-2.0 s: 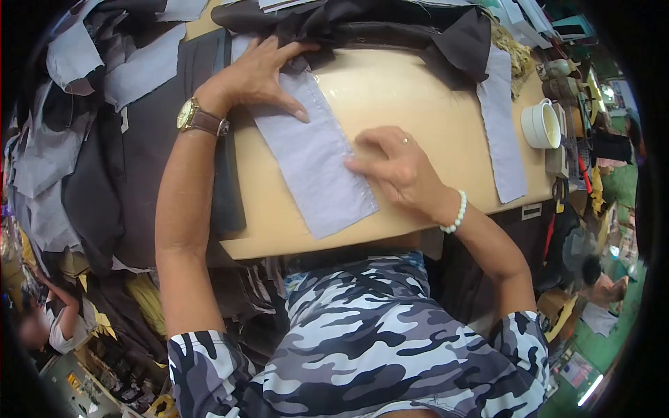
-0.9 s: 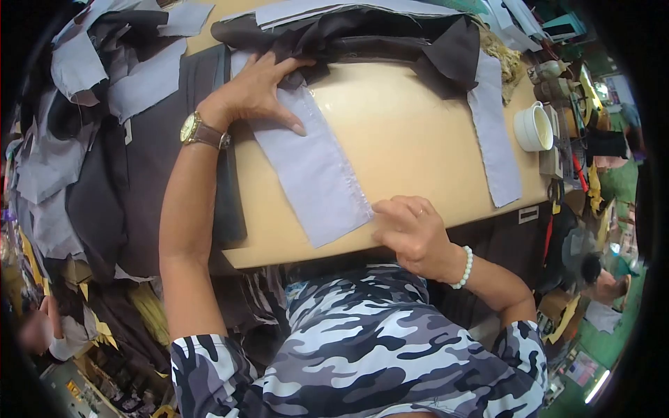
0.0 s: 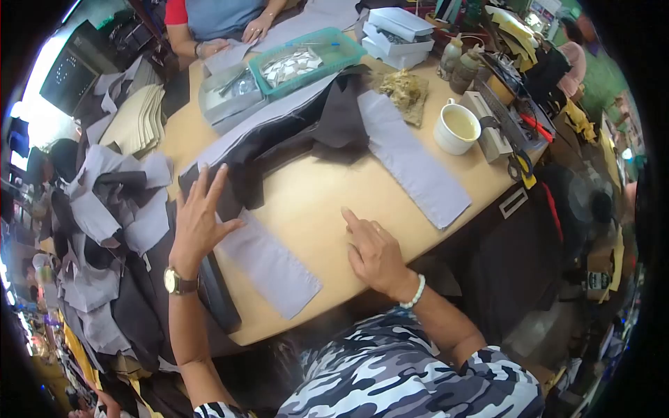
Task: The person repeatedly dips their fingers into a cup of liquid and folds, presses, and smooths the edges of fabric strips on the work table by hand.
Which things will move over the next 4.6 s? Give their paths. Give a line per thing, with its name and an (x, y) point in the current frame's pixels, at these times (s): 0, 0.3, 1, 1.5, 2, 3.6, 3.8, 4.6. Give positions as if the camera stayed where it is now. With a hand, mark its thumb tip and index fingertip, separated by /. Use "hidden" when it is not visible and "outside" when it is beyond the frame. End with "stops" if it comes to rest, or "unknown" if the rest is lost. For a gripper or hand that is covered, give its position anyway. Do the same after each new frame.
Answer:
dark gray fabric piece with lavender lining and strips: (287, 136) (287, 136) (271, 133) (289, 153) (303, 144) (262, 102) (242, 63) (254, 177)
left hand: (239, 224)/(224, 165) (265, 194)/(250, 140) (348, 89)/(337, 92) (297, 105)/(304, 100) (324, 92)/(320, 86) outside outside (167, 201)/(162, 176)
right hand: (357, 243)/(347, 205) (395, 111)/(409, 81) (361, 125)/(388, 70) (348, 170)/(387, 105) (386, 126)/(400, 102) (470, 117)/(485, 37) (445, 29)/outside (266, 352)/(223, 324)

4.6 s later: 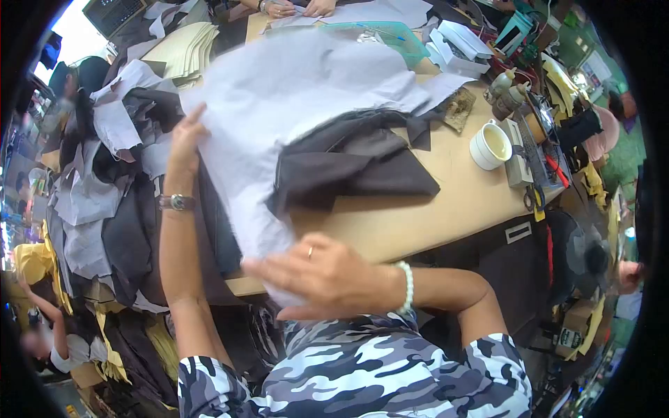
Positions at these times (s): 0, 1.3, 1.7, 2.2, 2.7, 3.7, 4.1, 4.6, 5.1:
dark gray fabric piece with lavender lining and strips: (314, 125) (318, 117) (332, 100) (320, 116) (321, 114) (322, 105) (319, 98) (329, 100) (334, 98)
left hand: (203, 130)/(204, 105) (291, 222)/(288, 195) (298, 202)/(308, 177) (295, 201)/(293, 151) (297, 202)/(302, 151) (307, 192)/(303, 145) (292, 181)/(304, 157) (298, 190)/(306, 146) (298, 189)/(303, 142)
right hand: (284, 298)/(254, 254) (331, 157)/(299, 126) (305, 137)/(291, 100) (307, 186)/(284, 155) (316, 157)/(305, 118) (309, 157)/(284, 123) (316, 152)/(314, 97) (481, 138)/(477, 112) (513, 162)/(506, 148)

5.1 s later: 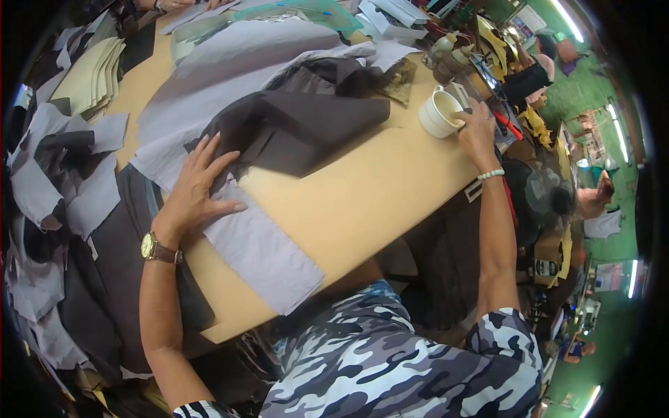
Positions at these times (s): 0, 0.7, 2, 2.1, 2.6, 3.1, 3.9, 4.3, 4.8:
dark gray fabric piece with lavender lining and strips: (261, 92) (235, 105) hidden hidden hidden hidden (225, 112) stops
right hand: (468, 127)/(457, 113) (292, 174)/(254, 176) (256, 184)/(232, 181) (256, 185)/(231, 181) (251, 189)/(229, 187) (246, 196)/(230, 188) (252, 193)/(231, 189) (253, 198)/(238, 193) (262, 198)/(242, 196)

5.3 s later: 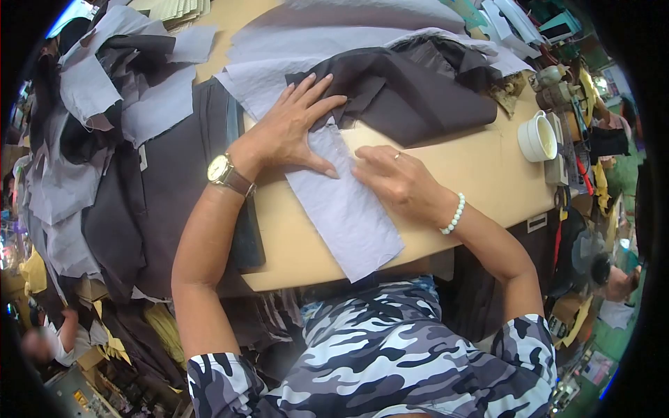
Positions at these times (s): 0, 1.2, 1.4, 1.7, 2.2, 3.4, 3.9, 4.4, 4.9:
dark gray fabric piece with lavender lining and strips: hidden (381, 51) (380, 51) (350, 60) (325, 67) (316, 75) (319, 80) (324, 82) (338, 67)
right hand: (372, 184)/(356, 170) (550, 156)/(543, 139) (556, 162)/(551, 151) (486, 167)/(465, 158) (344, 148)/(314, 149) (342, 194)/(316, 192) (352, 242)/(328, 240) (358, 273)/(337, 261) (364, 273)/(344, 267)

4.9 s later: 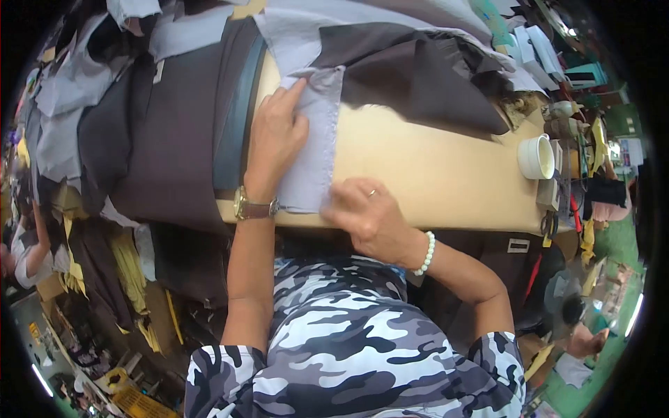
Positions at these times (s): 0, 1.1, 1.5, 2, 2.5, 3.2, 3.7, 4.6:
dark gray fabric piece with lavender lining and strips: (376, 29) (304, 64) (366, 39) outside (344, 37) (353, 39) (354, 37) (339, 34)
left hand: (294, 114)/(303, 84) (405, 212)/(420, 195) (393, 97)/(440, 111) outside (430, 108)/(422, 100) (398, 83)/(406, 70) (382, 79)/(400, 65) (385, 79)/(396, 72)
right hand: (350, 225)/(331, 213) (459, 144)/(496, 99) (537, 187)/(564, 165) (467, 168)/(495, 141) (436, 203)/(441, 180) (439, 212)/(455, 182) (546, 182)/(545, 162) (439, 117)/(420, 91)

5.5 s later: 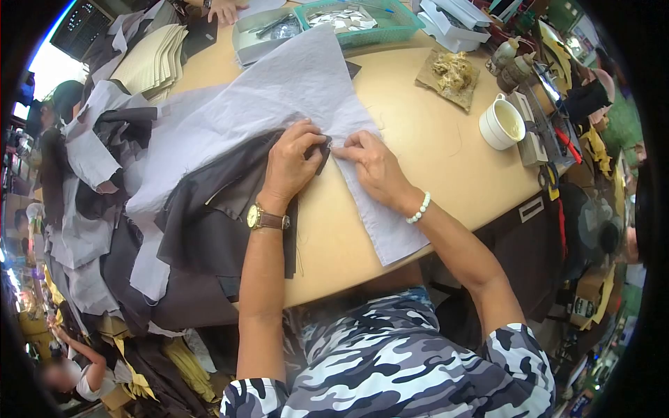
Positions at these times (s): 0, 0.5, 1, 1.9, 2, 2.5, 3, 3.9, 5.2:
right hand: (357, 159)/(338, 154) (357, 161)/(339, 153) (357, 162)/(338, 160) (374, 201)/(357, 194) (364, 183)/(348, 174) (447, 183)/(426, 169) (525, 140)/(517, 134) (387, 199)/(360, 199) (394, 272)/(378, 261)

